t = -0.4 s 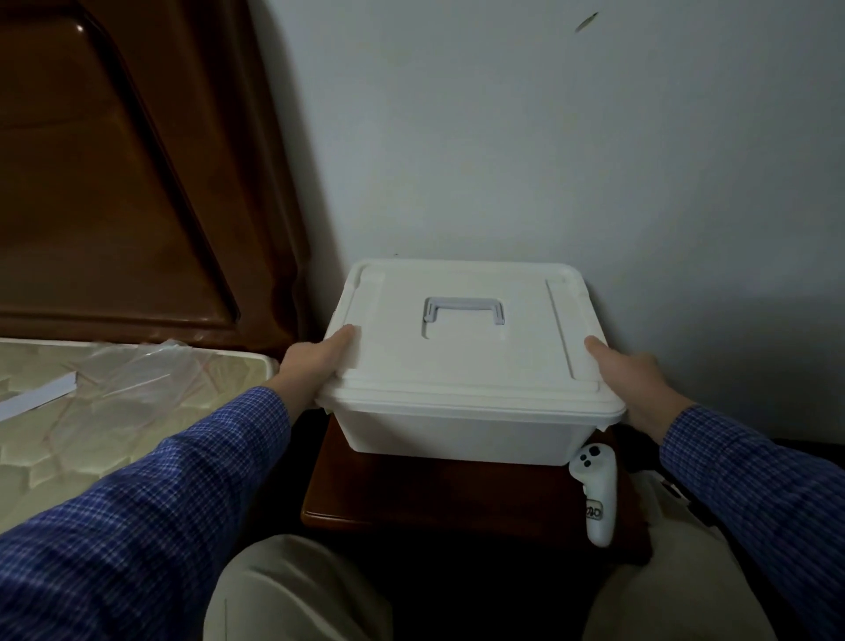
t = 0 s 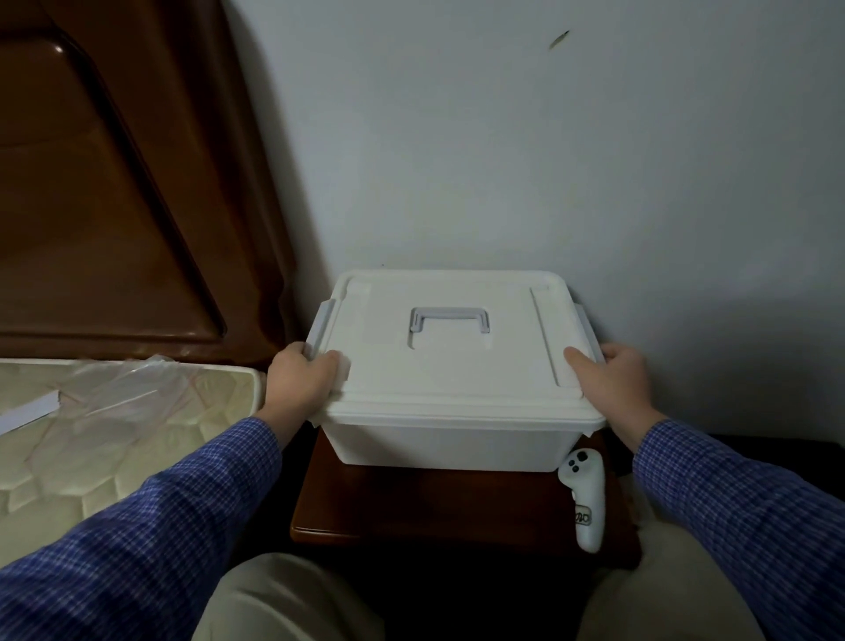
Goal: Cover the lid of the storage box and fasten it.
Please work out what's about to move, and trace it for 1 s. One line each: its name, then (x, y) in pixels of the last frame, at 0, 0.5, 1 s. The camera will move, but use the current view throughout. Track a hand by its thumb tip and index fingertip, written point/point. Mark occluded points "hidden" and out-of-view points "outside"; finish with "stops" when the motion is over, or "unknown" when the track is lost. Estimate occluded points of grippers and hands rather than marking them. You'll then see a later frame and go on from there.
left hand: (333, 352)/(321, 358) (332, 346)/(318, 347) (330, 369)/(317, 369)

